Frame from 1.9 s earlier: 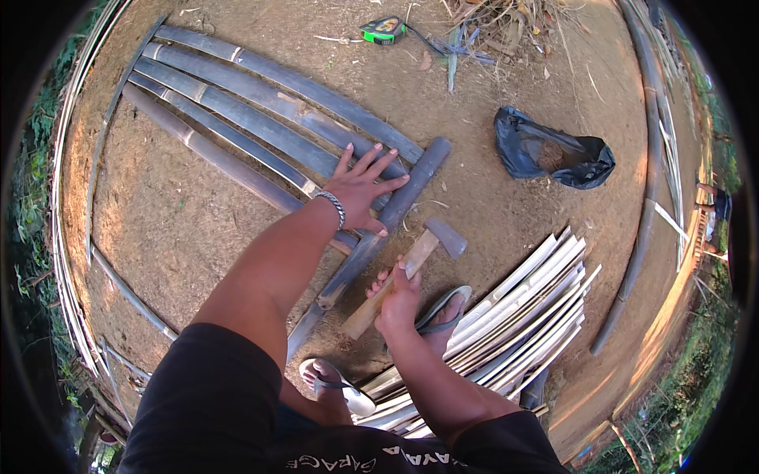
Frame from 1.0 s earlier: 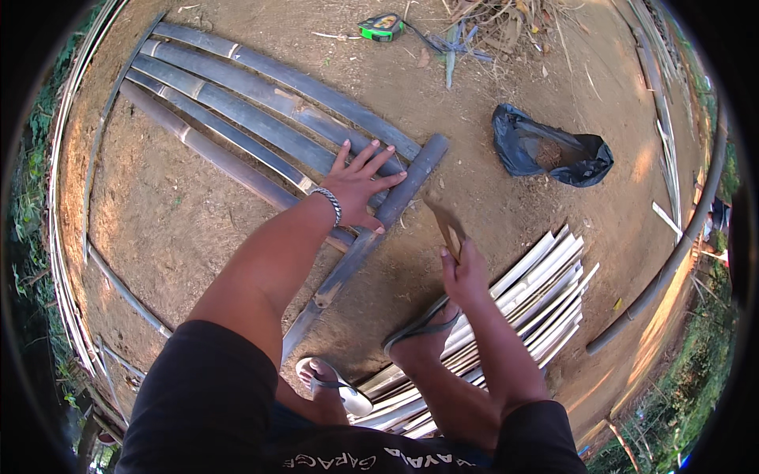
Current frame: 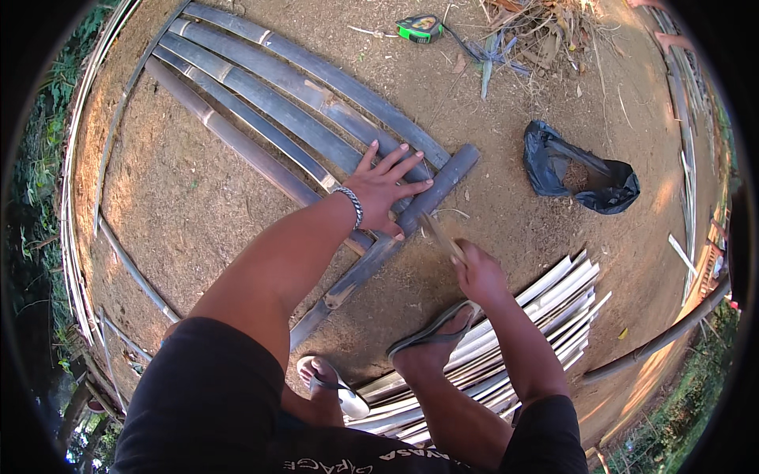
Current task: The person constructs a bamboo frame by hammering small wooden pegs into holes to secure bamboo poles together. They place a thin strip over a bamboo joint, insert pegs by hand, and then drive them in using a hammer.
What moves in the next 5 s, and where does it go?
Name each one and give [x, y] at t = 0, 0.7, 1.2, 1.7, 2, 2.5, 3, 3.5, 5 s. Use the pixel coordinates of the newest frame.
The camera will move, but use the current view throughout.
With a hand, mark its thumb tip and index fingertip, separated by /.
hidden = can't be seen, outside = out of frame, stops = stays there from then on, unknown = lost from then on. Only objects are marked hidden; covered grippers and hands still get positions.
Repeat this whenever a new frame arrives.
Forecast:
wooden-handled hammer: [442, 238] [440, 239] [464, 248] [445, 233] [447, 231] [452, 254] [469, 264] [445, 229] [511, 276]
right hand: [459, 260]/[461, 241] [453, 263]/[457, 243] [461, 267]/[465, 242] [461, 260]/[460, 240] [463, 261]/[464, 239] [467, 261]/[465, 237] [464, 255]/[465, 238] [458, 255]/[463, 240] [500, 294]/[512, 274]

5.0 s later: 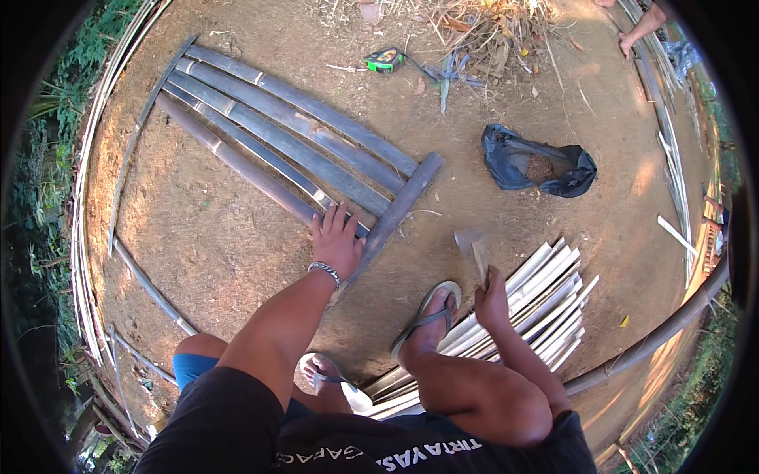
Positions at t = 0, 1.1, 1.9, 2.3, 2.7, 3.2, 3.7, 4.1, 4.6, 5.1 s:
wooden-handled hammer: [480, 261] [484, 236] stops
narrow dark bamboo slat: [255, 146] [250, 144] [240, 141] [246, 144] [249, 143] [250, 143] [362, 149] [459, 77] [573, 161] [611, 265]
left hand: [361, 244]/[356, 213] [347, 228]/[350, 214] [341, 226]/[344, 209] [324, 216]/[327, 198] [324, 212]/[327, 193] [365, 239]/[367, 222] [326, 253]/[331, 230] [310, 241]/[320, 220] [309, 235]/[317, 217] [304, 231]/[311, 212]
right hand: [481, 286]/[491, 266] [484, 271]/[495, 243] [484, 263]/[495, 234] [455, 249]/[451, 215] [403, 234]/[393, 209] [378, 253]/[391, 238] [491, 287]/[503, 284] [505, 236]/[518, 237] [505, 326]/[510, 335] [496, 386]/[496, 393]

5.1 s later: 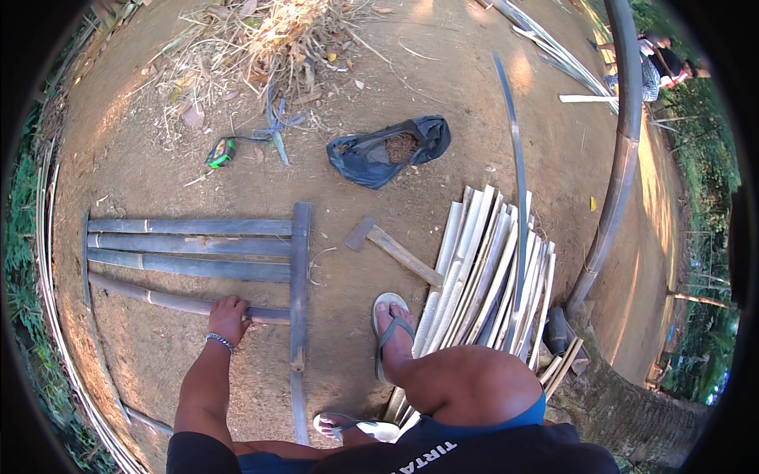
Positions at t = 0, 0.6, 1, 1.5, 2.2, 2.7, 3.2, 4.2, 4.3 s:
narrow dark bamboo slat: [521, 178] [505, 244] [505, 244] hidden hidden hidden hidden hidden hidden
left hand: [249, 324]/[245, 306] [236, 320]/[239, 305] [240, 319]/[242, 306] [241, 320]/[243, 305] [241, 314]/[244, 300] [243, 303]/[245, 288] stops
right hand: [492, 349]/[498, 354] [440, 393]/[446, 394] [404, 309]/[413, 309] [333, 287]/[345, 277] [308, 268]/[320, 265] stops

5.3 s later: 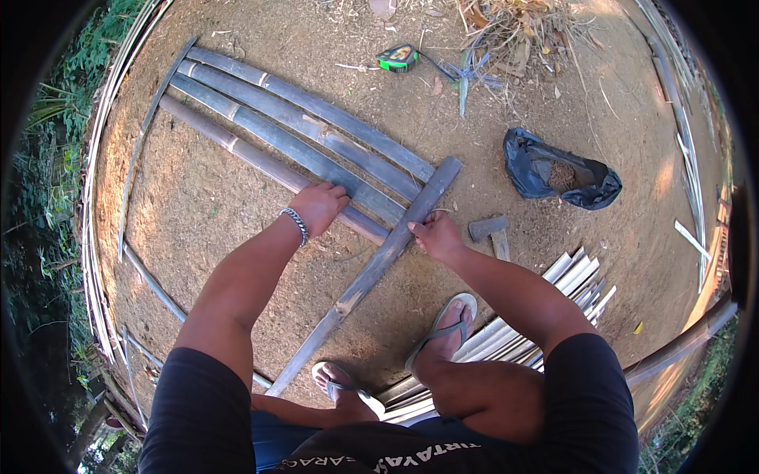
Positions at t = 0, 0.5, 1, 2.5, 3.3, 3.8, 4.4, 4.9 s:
left hand: [329, 214]/[342, 201] [327, 212]/[340, 201] [327, 211]/[342, 201] [363, 268]/[381, 209] unknown
right hand: [407, 225]/[423, 227] [407, 225]/[423, 227] [408, 225]/[422, 226] [409, 232]/[430, 221] [406, 237]/[429, 221] [407, 238]/[429, 223] [410, 235]/[436, 223] [409, 232]/[436, 220]

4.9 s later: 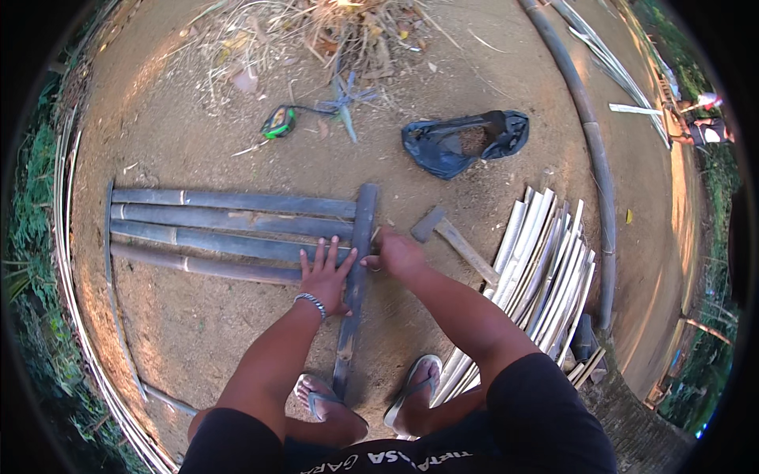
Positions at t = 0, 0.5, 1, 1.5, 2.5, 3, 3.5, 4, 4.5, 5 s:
small peg-like nail: hidden hidden hidden [487, 134] [359, 298] [342, 269] [353, 258] [345, 270] [341, 261] [340, 255]
right hand: [366, 264]/[385, 240] [478, 146]/[479, 142] [468, 144]/[470, 138] [482, 136]/[483, 140] [362, 301]/[364, 294] [365, 295]/[375, 259] [364, 315]/[374, 278] [356, 317]/[368, 270] unknown

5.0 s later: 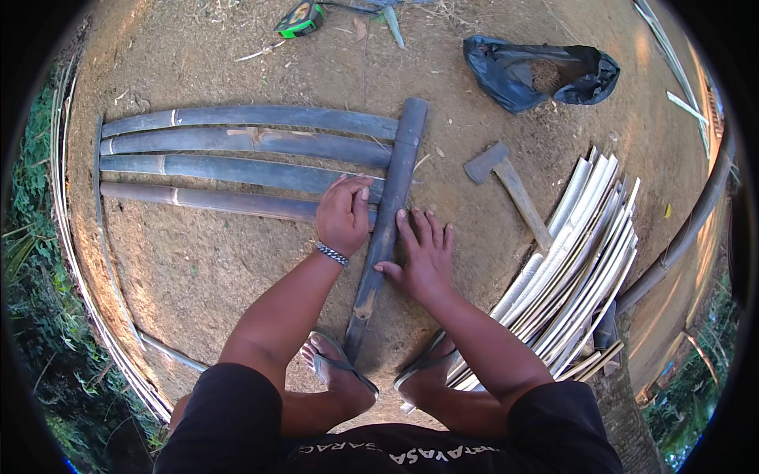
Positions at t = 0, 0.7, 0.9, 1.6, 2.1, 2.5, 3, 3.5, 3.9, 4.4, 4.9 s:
small peg-like nail: [368, 187] [388, 229] [391, 229] hidden hidden hidden hidden hidden hidden [389, 230] [390, 223]
left hand: [365, 190]/[365, 187] [383, 230]/[383, 227] [383, 233]/[385, 230] [359, 232]/[358, 226] [359, 228]/[360, 223] [361, 225]/[361, 220] [362, 227]/[361, 222] [359, 228]/[361, 221] [361, 229]/[362, 224] [387, 230]/[386, 226] [385, 226]/[384, 222]

